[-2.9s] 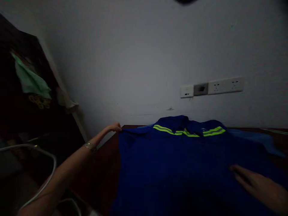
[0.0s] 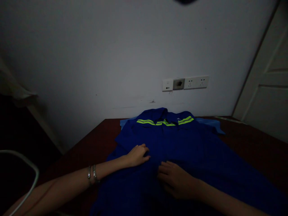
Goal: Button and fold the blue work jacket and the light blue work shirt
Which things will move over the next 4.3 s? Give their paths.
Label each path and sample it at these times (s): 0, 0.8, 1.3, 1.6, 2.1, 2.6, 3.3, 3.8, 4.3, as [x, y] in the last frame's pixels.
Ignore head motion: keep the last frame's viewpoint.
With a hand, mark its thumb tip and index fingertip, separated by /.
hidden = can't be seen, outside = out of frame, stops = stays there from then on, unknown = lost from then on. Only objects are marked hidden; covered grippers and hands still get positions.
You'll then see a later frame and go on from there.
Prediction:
blue work jacket with neon stripes: [164, 159] [163, 158] [165, 154] [163, 153] [161, 153] [160, 152] stops
left hand: [150, 158]/[149, 154] [142, 101]/[142, 104] [163, 111]/[162, 115] [161, 112]/[161, 116] [152, 108]/[152, 109] [139, 106]/[139, 107] [140, 108]/[140, 109] [153, 112]/[154, 112] [160, 116]/[161, 116]
right hand: [164, 183]/[161, 182] [168, 114]/[164, 113] [166, 114]/[164, 110] [167, 118]/[165, 111] [171, 136]/[166, 128] [170, 130]/[159, 122] [160, 128]/[161, 128] [161, 118]/[164, 122] [163, 115]/[162, 118]

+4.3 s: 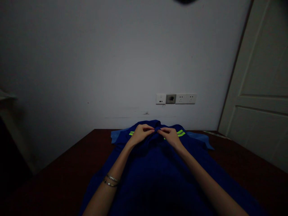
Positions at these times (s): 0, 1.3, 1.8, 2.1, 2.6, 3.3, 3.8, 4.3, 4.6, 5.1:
left hand: [154, 131]/[155, 131] [148, 128]/[147, 129] [146, 127]/[146, 127] [143, 123]/[144, 123] [123, 112]/[123, 112] [158, 133]/[159, 130] [155, 130]/[157, 130] [156, 130]/[157, 130] stops
right hand: [157, 130]/[156, 132] [158, 132]/[158, 133] [159, 134]/[157, 134] [161, 134]/[158, 134] [168, 127]/[166, 130] [162, 130]/[161, 129] [161, 129]/[161, 126] [159, 131]/[159, 125] [160, 130]/[160, 121] [159, 131]/[159, 130]

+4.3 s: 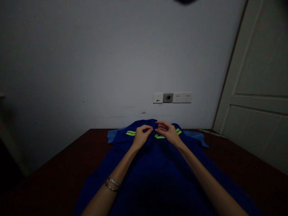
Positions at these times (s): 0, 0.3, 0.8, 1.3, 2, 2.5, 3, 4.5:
left hand: [153, 129]/[154, 129] [154, 129]/[153, 128] [154, 128]/[152, 128] [151, 132]/[150, 133] [146, 125]/[146, 127] [150, 127]/[149, 131] [150, 129]/[149, 131] [152, 131]/[152, 130]
right hand: [156, 130]/[156, 124] [157, 130]/[157, 120] [155, 130]/[156, 129] [153, 135]/[153, 135] [148, 137]/[148, 137] [151, 131]/[152, 132] [151, 132]/[153, 129] [154, 130]/[155, 129]

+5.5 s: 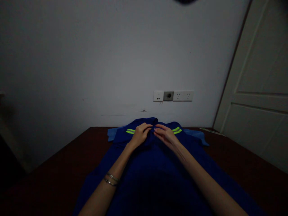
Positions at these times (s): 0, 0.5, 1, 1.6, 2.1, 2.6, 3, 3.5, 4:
left hand: [150, 128]/[153, 127] [150, 131]/[153, 131] [151, 134]/[152, 132] [155, 132]/[153, 136] [154, 130]/[150, 136] [154, 128]/[153, 132] [155, 126]/[148, 131] [153, 128]/[147, 131] [144, 122]/[143, 123]
right hand: [155, 130]/[156, 126] [155, 132]/[154, 132] [156, 132]/[156, 134] [156, 129]/[156, 130] [156, 129]/[158, 131] [157, 128]/[157, 130] [156, 129]/[155, 130] [155, 130]/[156, 132] [157, 128]/[157, 128]

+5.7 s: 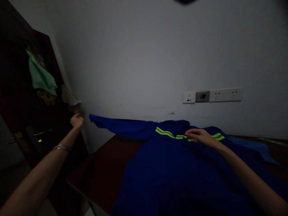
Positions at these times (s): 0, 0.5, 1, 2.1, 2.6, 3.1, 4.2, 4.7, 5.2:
blue work jacket with neon stripes: hidden [183, 174] [183, 174] [185, 172] [185, 172] [185, 172] [187, 172] [186, 168] [186, 166]
right hand: [185, 135]/[185, 136] [186, 135]/[186, 136] [187, 135]/[187, 136] [265, 167]/[268, 169] [268, 158]/[272, 160] outside outside [215, 124]/[205, 125] [194, 146]/[188, 146]

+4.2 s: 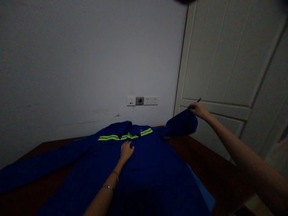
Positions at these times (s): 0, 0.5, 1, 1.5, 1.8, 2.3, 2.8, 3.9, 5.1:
blue work jacket with neon stripes: [130, 171] [127, 170] [127, 167] [130, 162] stops
left hand: [133, 146]/[132, 142] [138, 132]/[138, 125] [136, 128]/[132, 132] [127, 125]/[124, 126] [129, 125]/[129, 125] [137, 127]/[138, 124] [136, 122]/[135, 125] [136, 125]/[138, 127] [135, 122]/[134, 128]
right hand: [192, 109]/[188, 109] [146, 123]/[141, 124] [134, 144]/[130, 146] [148, 125]/[145, 117] [145, 128]/[143, 126] [143, 129]/[140, 128] [147, 124]/[144, 121] [140, 134]/[136, 133] [143, 132]/[138, 131]

